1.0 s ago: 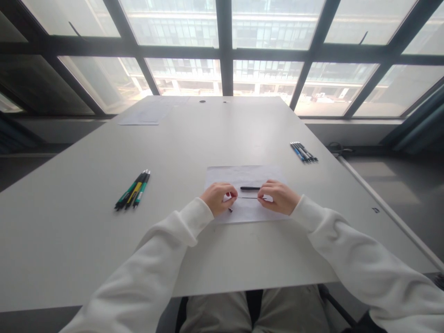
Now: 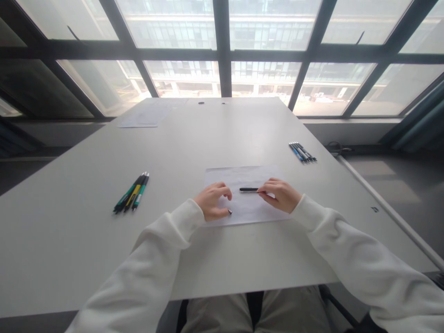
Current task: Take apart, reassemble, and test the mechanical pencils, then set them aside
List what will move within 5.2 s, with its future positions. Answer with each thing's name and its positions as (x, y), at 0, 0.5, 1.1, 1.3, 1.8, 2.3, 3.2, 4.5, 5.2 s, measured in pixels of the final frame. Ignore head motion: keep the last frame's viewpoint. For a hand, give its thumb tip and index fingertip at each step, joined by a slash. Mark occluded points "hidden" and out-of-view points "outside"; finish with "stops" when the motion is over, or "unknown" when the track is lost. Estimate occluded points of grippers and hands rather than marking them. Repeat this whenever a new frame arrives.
black mechanical pencil (barrel): (252, 190) (252, 190) (252, 190) (252, 190) (252, 190) (256, 190) (267, 178) (253, 187) (253, 184)
thin pencil refill tube: (253, 192) (253, 192) (248, 194) (247, 194) (246, 194) (236, 182) (233, 181) (233, 189) hidden
small metal pencil tip cone: (230, 212) (231, 200) (238, 194) (238, 194) (237, 194) (225, 185) (223, 185) (229, 190) (233, 184)
left hand: (226, 209)/(230, 202) (229, 202)/(233, 200) (236, 197)/(241, 195) (237, 197)/(241, 195) (237, 195)/(240, 196) (225, 187)/(226, 187) (223, 186)/(225, 186) (235, 192)/(231, 191) (231, 189)/(231, 185)
right hand: (262, 195)/(258, 196) (263, 194)/(259, 195) (258, 196)/(255, 198) (257, 196)/(253, 198) (255, 197)/(251, 195) (263, 192)/(261, 189) (277, 182)/(274, 178) (265, 190)/(260, 186) (263, 188)/(259, 184)

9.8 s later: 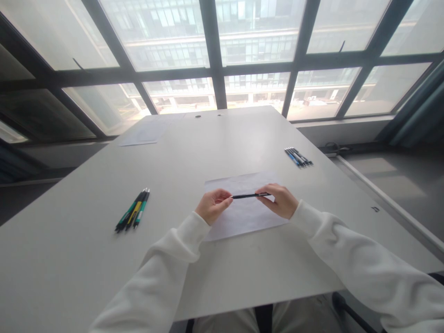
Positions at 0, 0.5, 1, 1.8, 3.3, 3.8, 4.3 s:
black mechanical pencil (barrel): (250, 195) (250, 195) (250, 195) (250, 196) (249, 196) (260, 195) (287, 187)
left hand: (233, 200)/(232, 200) (231, 197)/(231, 203) (231, 197)/(232, 197) (232, 198)/(232, 201) (231, 198)/(231, 197) (238, 207)/(238, 200) (230, 215)/(224, 192)
right hand: (260, 198)/(256, 196) (260, 198)/(255, 196) (260, 198)/(256, 195) (260, 198)/(255, 195) (261, 197)/(259, 189) (260, 196)/(252, 195) (268, 183)/(268, 187)

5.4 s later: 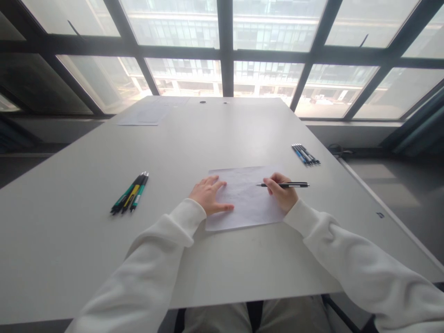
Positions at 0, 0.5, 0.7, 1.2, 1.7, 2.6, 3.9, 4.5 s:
black mechanical pencil (barrel): (283, 185) (269, 188) (259, 186) (257, 182) (248, 195) (292, 153) stops
left hand: (230, 207)/(225, 184) (242, 200)/(245, 188) (239, 194)/(241, 193) (232, 191)/(233, 190) (232, 190)/(232, 190) (226, 187)/(228, 187) stops
right hand: (266, 180)/(270, 187) (268, 183)/(253, 189) (273, 176)/(260, 183) (276, 178)/(262, 178) (256, 203)/(252, 198) (293, 157)/(294, 157) (294, 155)/(295, 154) (293, 155)/(297, 153)

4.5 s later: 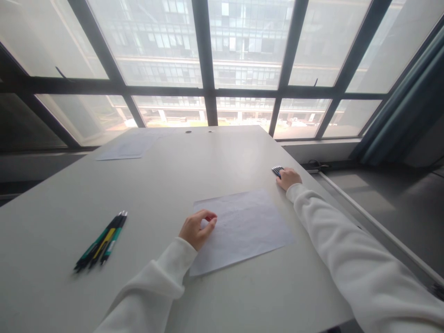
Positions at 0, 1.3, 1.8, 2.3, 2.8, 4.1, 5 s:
yellow and black mechanical pencil: (106, 240) (106, 240) (110, 231) (114, 223) (112, 215) (239, 210) (237, 209)
left hand: (215, 220)/(217, 220) (213, 218)/(214, 219) (128, 220)/(128, 218) (125, 222)/(119, 224) (122, 214)/(116, 210) (213, 212)/(212, 211) (213, 212)/(212, 211)
right hand: (278, 177)/(281, 175) (274, 181)/(274, 181) (266, 208)/(265, 207) (268, 206)/(266, 205) (269, 205)/(267, 204) (259, 205)/(255, 203) (259, 205)/(256, 204)

